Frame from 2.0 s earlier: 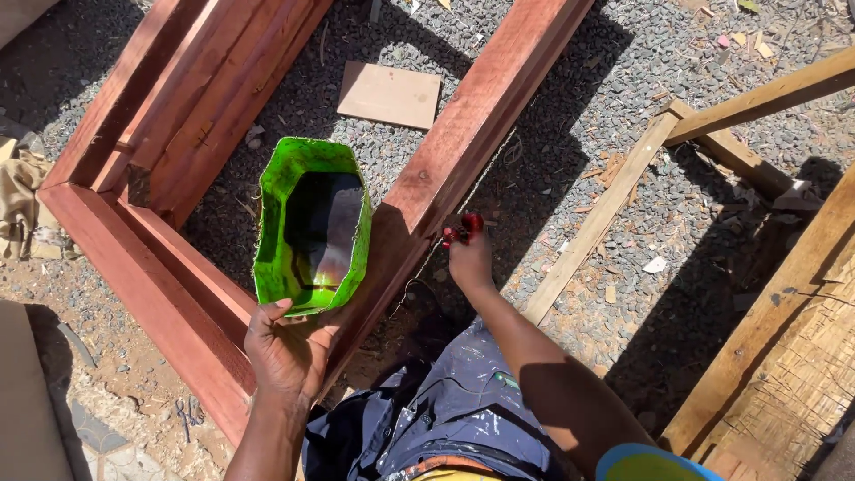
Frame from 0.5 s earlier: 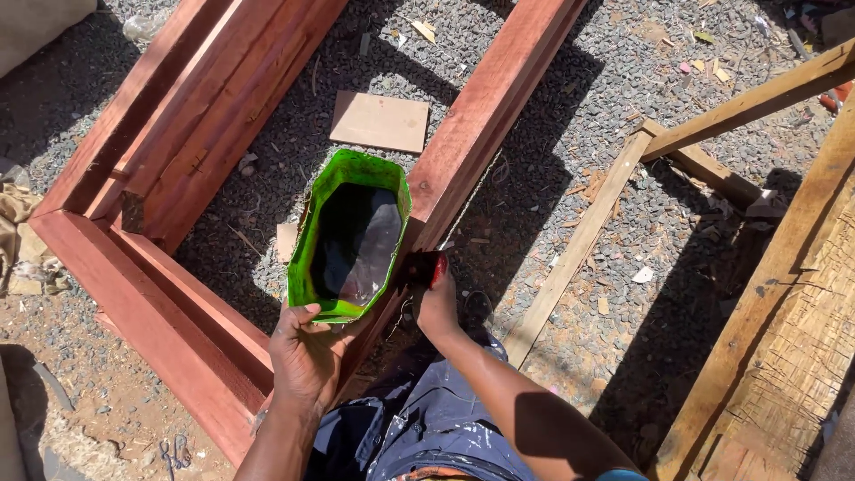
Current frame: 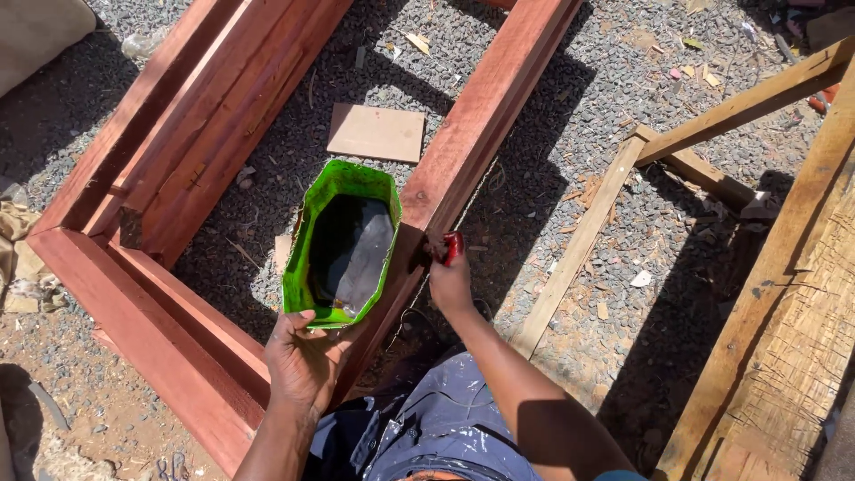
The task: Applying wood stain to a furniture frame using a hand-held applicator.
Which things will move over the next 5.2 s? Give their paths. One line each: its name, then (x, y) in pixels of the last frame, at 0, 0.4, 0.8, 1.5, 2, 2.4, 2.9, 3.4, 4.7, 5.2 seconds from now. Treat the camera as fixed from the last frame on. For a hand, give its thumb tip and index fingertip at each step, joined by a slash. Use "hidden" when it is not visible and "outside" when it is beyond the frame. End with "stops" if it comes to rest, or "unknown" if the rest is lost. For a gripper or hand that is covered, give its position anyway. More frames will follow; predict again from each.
green cut plastic stain container: (342, 244) (354, 243) (364, 213) (414, 83) (432, 55) (411, 108) (415, 111) (451, 26) outside outside
small stain-soaked sponge applicator: (438, 249) (487, 141) (444, 239) (481, 172) (529, 68) (522, 89) (488, 153) outside outside outside
left hand: (313, 316)/(302, 327) (319, 309)/(313, 275) (334, 269)/(329, 251) (406, 130)/(391, 113) (419, 108)/(416, 90) (395, 171)/(380, 154) (396, 165)/(379, 156) (444, 75)/(434, 63) (486, 12)/(464, 10) (498, 1)/(472, 3)
right hand: (431, 252)/(439, 238) (484, 155)/(488, 140) (438, 241)/(448, 223) (475, 167)/(481, 163) (528, 72)/(532, 75) (522, 91)/(526, 94) (488, 148)/(492, 147) outside outside outside

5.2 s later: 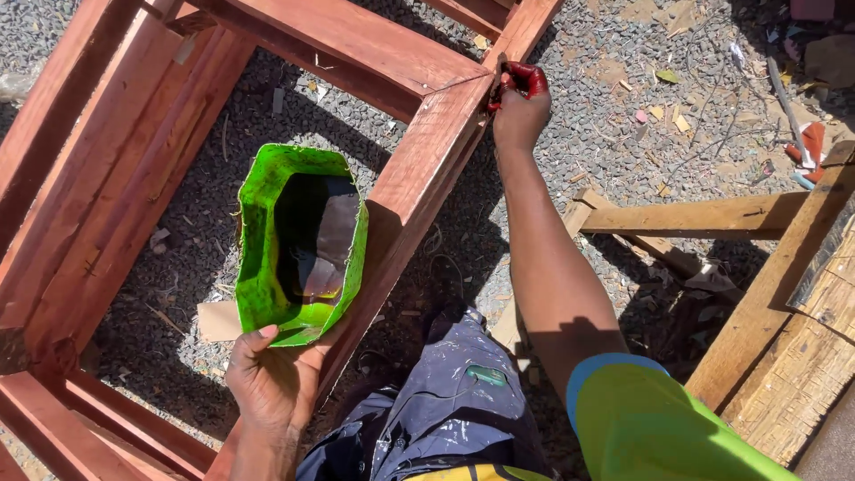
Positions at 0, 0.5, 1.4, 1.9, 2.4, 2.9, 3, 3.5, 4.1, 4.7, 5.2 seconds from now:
green cut plastic stain container: (301, 244) (316, 228) (311, 263) (292, 291) (255, 341) (269, 345) (278, 339) (298, 318) (281, 310) (233, 407) outside
small stain-soaked sponge applicator: (504, 83) (423, 221) (466, 154) (449, 116) (362, 321) (447, 232) (460, 210) (502, 99) (488, 144) (395, 266) (349, 428)
left hand: (277, 328)/(273, 281) (290, 315)/(287, 274) (284, 349)/(279, 303) (269, 382)/(261, 331) (236, 433)/(236, 379) (248, 440)/(245, 381) (257, 426)/(258, 370) (277, 405)/(274, 348) (272, 404)/(266, 340) outside/(220, 440) outside
right hand: (501, 87)/(505, 78) (428, 230)/(427, 213) (459, 164)/(467, 148) (464, 131)/(457, 121) (373, 332)/(356, 315) (451, 236)/(459, 215) (463, 213)/(473, 191) (496, 114)/(498, 91) (488, 158)/(494, 134) (396, 273)/(396, 260) (345, 425)/(341, 410)

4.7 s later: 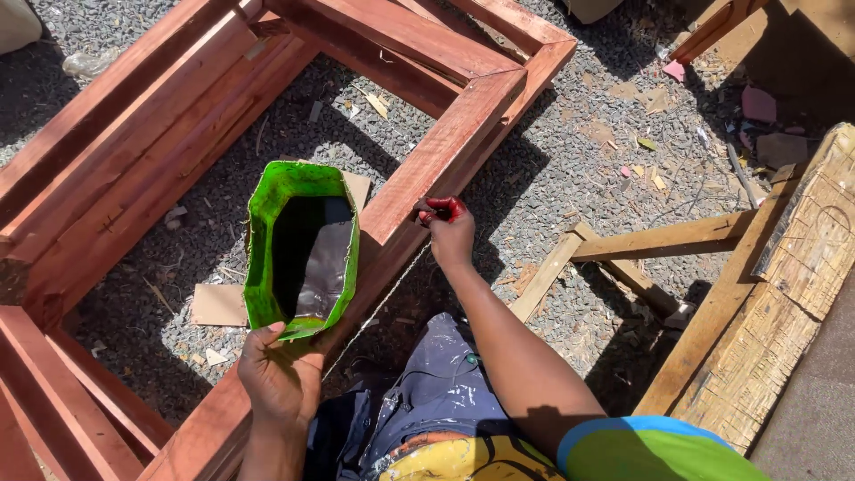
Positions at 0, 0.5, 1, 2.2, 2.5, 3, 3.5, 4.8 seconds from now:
green cut plastic stain container: (302, 250) (233, 361) (239, 404) outside outside outside outside outside
small stain-soaked sponge applicator: (426, 210) (370, 340) (349, 408) hidden hidden hidden hidden hidden
left hand: (283, 327)/(280, 285) (214, 446)/(218, 422) outside/(216, 445) outside outside outside outside outside
right hand: (425, 218)/(429, 203) (366, 336)/(366, 321) (341, 401)/(340, 369) (369, 465)/(389, 434) (356, 464)/(386, 435) (365, 463)/(388, 438) (379, 448)/(403, 437) outside

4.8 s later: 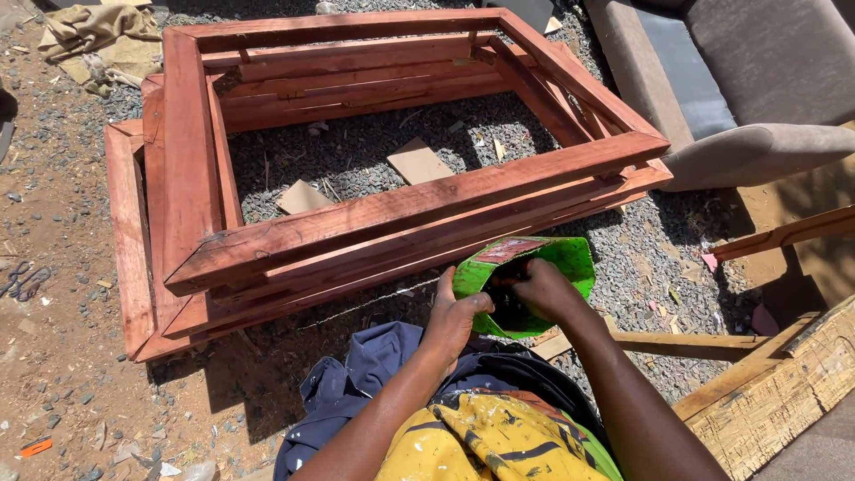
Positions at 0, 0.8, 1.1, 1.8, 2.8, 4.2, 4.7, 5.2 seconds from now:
green cut plastic stain container: (524, 283) (545, 284) (556, 285) (598, 263) (672, 244) (648, 227) (652, 216) (635, 209)
small stain-soaked sponge applicator: hidden hidden hidden (595, 266) (690, 243) (647, 232) (649, 232) (634, 221)
left hand: (495, 302)/(454, 267) (514, 300)/(477, 266) (523, 294)/(485, 264) (566, 266)/(534, 245) (653, 249)/(607, 223) (629, 231)/(580, 209) (632, 215)/(588, 196) (610, 204)/(574, 188)
right hand: (502, 290)/(507, 298) (535, 276)/(546, 294) (546, 289)/(554, 293) (597, 276)/(587, 270) (681, 259)/(683, 232) (654, 232)/(646, 221) (645, 229)/(641, 222) (638, 214)/(634, 212)

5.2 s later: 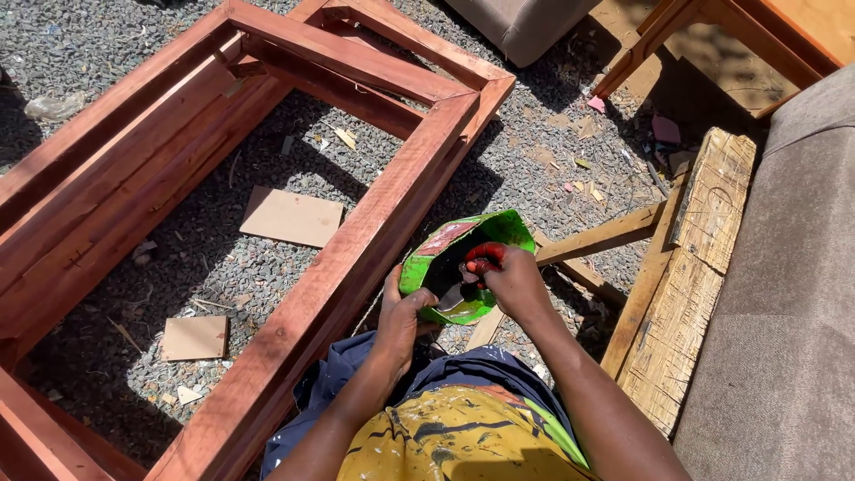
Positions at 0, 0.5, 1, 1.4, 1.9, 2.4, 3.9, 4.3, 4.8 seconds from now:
green cut plastic stain container: (464, 266) (446, 258) (472, 219) (481, 202) (448, 255) (431, 296) (458, 253) (462, 245) (435, 226)
small stain-soaked sponge applicator: (472, 271) (457, 269) (485, 222) (491, 196) (455, 253) (430, 280) (474, 239) (485, 210) (520, 158)
left hand: (432, 297)/(397, 264) (414, 291)/(382, 261) (447, 258)/(408, 242) (471, 247)/(422, 241) (455, 302)/(401, 303) (432, 342)/(386, 340) (465, 301)/(414, 303) (467, 289)/(417, 290) (442, 284)/(401, 267)
right hand: (471, 263)/(468, 258) (454, 271)/(450, 259) (484, 226)/(478, 207) (499, 214)/(477, 192) (456, 259)/(433, 244) (432, 294)/(404, 270) (486, 256)/(464, 227) (497, 220)/(478, 196) (527, 155)/(525, 147)

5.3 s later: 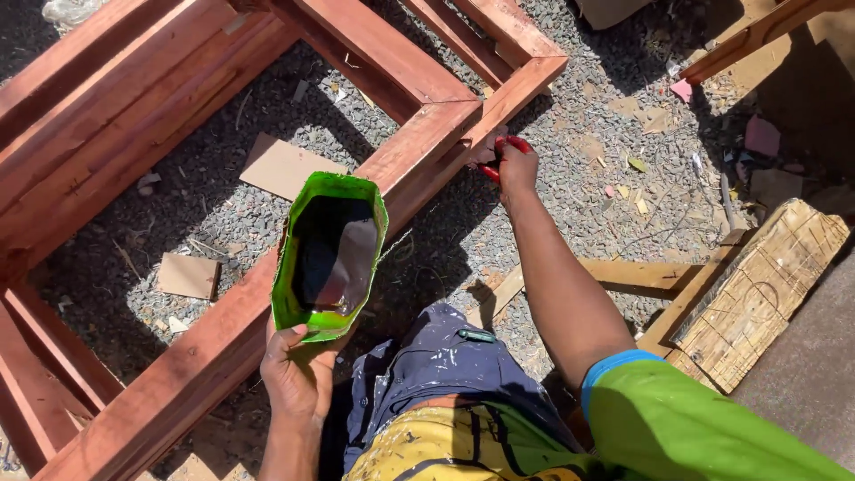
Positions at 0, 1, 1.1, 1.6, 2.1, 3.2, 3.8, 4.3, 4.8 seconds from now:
green cut plastic stain container: (330, 257) (250, 266) (241, 274) (215, 303) (221, 305) (203, 301) (151, 358) (189, 315) (211, 317)
small stain-soaked sponge applicator: (488, 148) (474, 126) (471, 131) (321, 284) (468, 133) (420, 183) (378, 222) (320, 288) (468, 143)
left hand: (305, 331)/(294, 284) (232, 343)/(229, 298) (223, 352)/(218, 306) (176, 375)/(185, 330) (173, 367)/(181, 330) (156, 368)/(176, 321) (91, 428)/(108, 382) (141, 367)/(148, 332) (163, 367)/(168, 334)
right hand: (497, 143)/(499, 140) (486, 112)/(489, 110) (483, 119)/(485, 114) (329, 265)/(335, 263) (479, 127)/(481, 122) (419, 182)/(426, 174) (379, 216)/(384, 218) (323, 276)/(332, 278) (464, 132)/(472, 132)

